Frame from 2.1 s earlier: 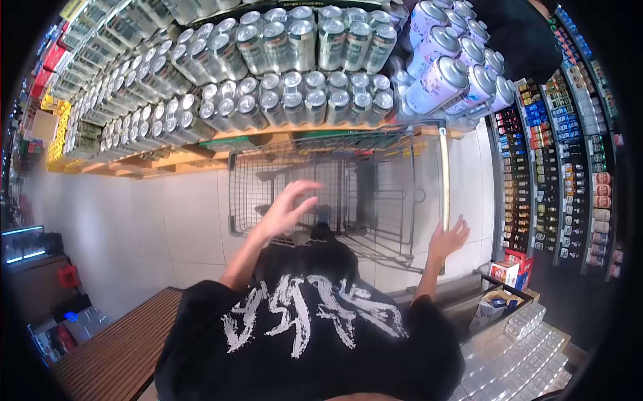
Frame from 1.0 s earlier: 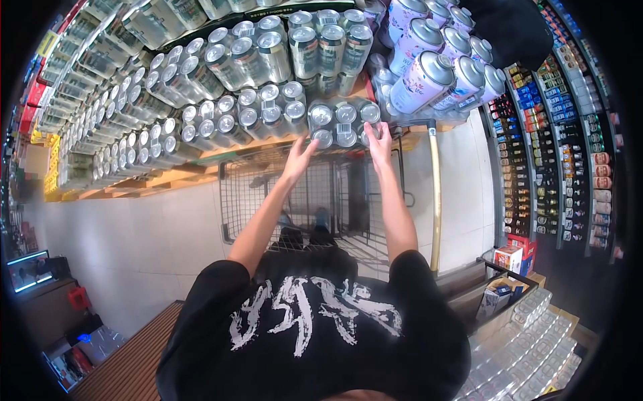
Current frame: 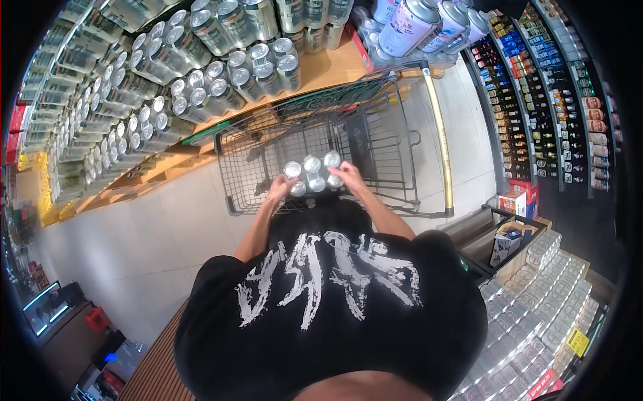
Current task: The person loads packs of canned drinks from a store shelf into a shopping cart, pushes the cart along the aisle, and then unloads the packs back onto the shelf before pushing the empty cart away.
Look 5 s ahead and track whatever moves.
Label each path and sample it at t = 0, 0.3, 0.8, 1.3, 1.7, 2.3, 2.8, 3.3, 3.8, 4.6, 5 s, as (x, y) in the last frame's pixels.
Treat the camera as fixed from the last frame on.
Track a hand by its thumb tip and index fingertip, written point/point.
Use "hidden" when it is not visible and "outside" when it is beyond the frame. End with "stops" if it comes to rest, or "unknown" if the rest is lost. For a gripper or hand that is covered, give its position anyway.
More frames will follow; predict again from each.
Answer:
six-pack of green-silver cans: (313, 173) (312, 186) (318, 187) (321, 178) stops
six-pack of green-silver cans: (263, 71) (263, 71) (263, 71) (263, 71) (263, 71) (266, 70) (270, 92) (304, 143) (314, 148) (315, 166) (318, 169)
left hand: (297, 179)/(287, 183) (296, 187)/(294, 190) (305, 187)/(299, 190) (304, 191)/(303, 193) (279, 169)/(280, 167) (244, 145)/(250, 142) (236, 106)/(231, 101) (276, 156)/(267, 158) (295, 141)/(291, 144) (304, 152)/(298, 151) (307, 155)/(299, 149)
right hand: (330, 170)/(343, 173) (327, 184)/(335, 189) (336, 193)/(340, 196) (338, 185)/(340, 187) (333, 151)/(334, 146) (277, 64)/(298, 55) (289, 104)/(298, 95) (327, 163)/(340, 156) (334, 152)/(343, 146) (333, 159)/(336, 153) (335, 159)/(336, 155)

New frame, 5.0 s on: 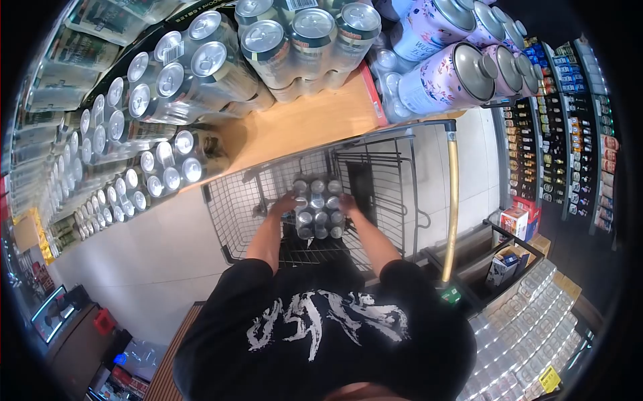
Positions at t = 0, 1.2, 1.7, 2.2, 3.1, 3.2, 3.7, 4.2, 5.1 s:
wire shopping cart: (321, 198) (318, 227) (297, 246) (272, 273) (259, 253) (258, 251) (253, 247) (257, 238) (257, 234)
six-pack of green-silver cans: (318, 195) (268, 205) stops
left hand: (305, 203)/(296, 191) (270, 266)/(267, 262) (266, 286)/(261, 272) (249, 306)/(239, 293) (239, 291)/(221, 278) (239, 292)/(221, 277) (232, 293)/(217, 276) (231, 284)/(225, 269) (230, 279)/(230, 272)
right hand: (335, 203)/(336, 196) (436, 249)/(443, 245) (425, 260)/(431, 264) (394, 286)/(402, 291) (377, 276)/(383, 275) (378, 271)/(383, 270) (376, 273)/(382, 275) (377, 273)/(385, 275) (375, 281)/(384, 277)

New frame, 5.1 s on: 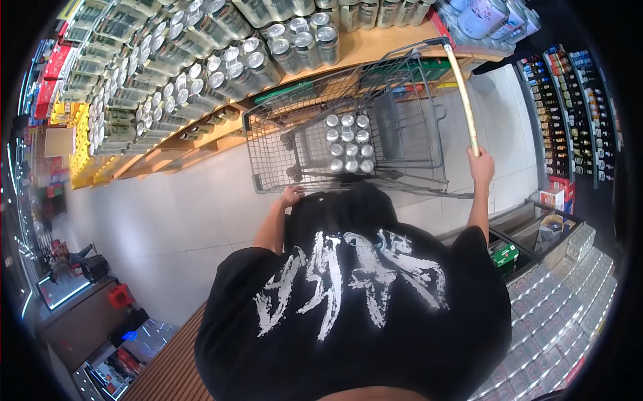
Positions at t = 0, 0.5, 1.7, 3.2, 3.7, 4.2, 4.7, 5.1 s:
six-pack of green-silver cans: (303, 44) (303, 44) (303, 44) (310, 62) (313, 74) (312, 113) (302, 163) (298, 171)
left hand: (305, 193)/(304, 188) (277, 200)/(274, 190) (291, 195)/(291, 185) (286, 63)/(281, 69) (296, 88)/(286, 92) (290, 128)/(279, 133) (279, 157)/(274, 163) (280, 167)/(278, 171)
right hand: (470, 149)/(474, 153) (466, 153)/(474, 159) (472, 137)/(482, 134) (327, 73)/(343, 68) (330, 97)/(345, 89) (334, 137)/(342, 125) (318, 166)/(324, 158) (312, 172)/(315, 177)

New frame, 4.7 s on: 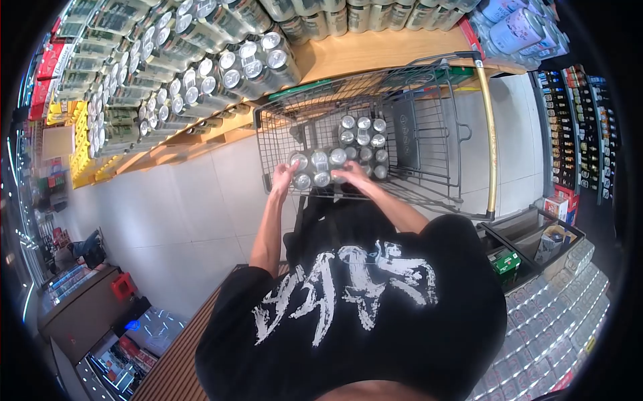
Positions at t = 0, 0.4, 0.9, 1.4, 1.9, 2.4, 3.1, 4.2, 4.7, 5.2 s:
six-pack of green-silver cans: (257, 65) (257, 65) (257, 65) (257, 65) (257, 65) (257, 66) (260, 73) (306, 146) (305, 134) (310, 137)
left hand: (297, 163)/(291, 168) (296, 171)/(293, 174) (299, 171)/(294, 173) (294, 166)/(292, 172) (286, 161)/(287, 156) (231, 125)/(233, 118) (223, 81)/(232, 81) (280, 149)/(277, 153) (286, 137)/(282, 138) (290, 132)/(296, 136)
right hand: (336, 173)/(342, 164) (329, 178)/(331, 182) (329, 176)/(333, 178) (325, 174)/(331, 172) (323, 119)/(324, 120) (257, 57)/(282, 50) (270, 76)/(286, 63) (323, 155)/(338, 151) (320, 138)/(330, 133) (326, 137)/(330, 134)

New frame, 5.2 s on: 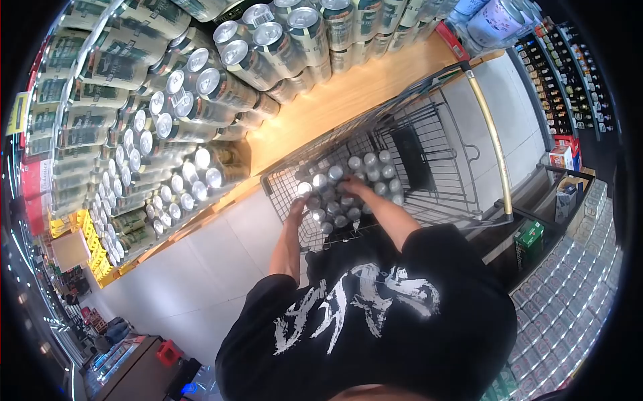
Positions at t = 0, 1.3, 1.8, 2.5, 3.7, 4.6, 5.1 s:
wire shopping cart: (374, 165) (374, 165) (376, 171) (369, 185) (325, 238) (303, 227) (301, 222)
six-pack of green-silver cans: (323, 186) (272, 224) stops
left hand: (305, 194)/(311, 195) (314, 209)/(307, 204) (318, 257)/(313, 248) (311, 266)/(310, 256) (305, 303)/(292, 297) (286, 286)/(281, 281) (283, 280)/(280, 275)
right hand: (340, 186)/(342, 180) (386, 171)/(384, 163) (498, 166)/(503, 162) (494, 183)/(497, 188) (439, 230)/(444, 230) (409, 223)/(418, 224) (408, 221)/(415, 225)

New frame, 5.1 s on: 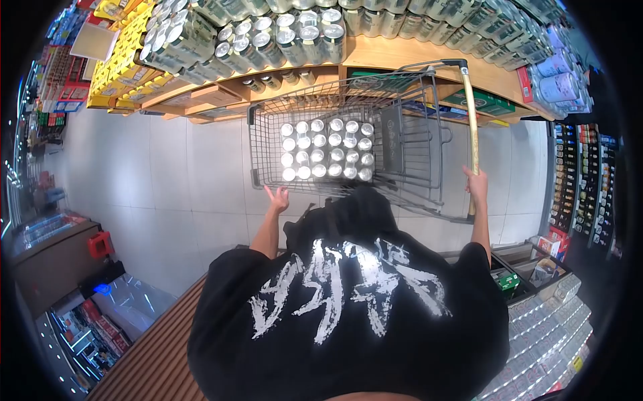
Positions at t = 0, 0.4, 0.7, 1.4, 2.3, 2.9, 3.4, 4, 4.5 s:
wire shopping cart: (350, 138) (349, 134) (344, 133) (335, 132) (339, 125) (341, 126) (341, 132) stops
left hand: (288, 193)/(287, 188) (283, 185)/(282, 182) (279, 179)/(277, 176) (267, 173)/(267, 172) (271, 161)/(271, 158) (238, 100)/(222, 121) (103, 238)/(95, 235) (108, 243)/(92, 240) (107, 256)/(84, 250)

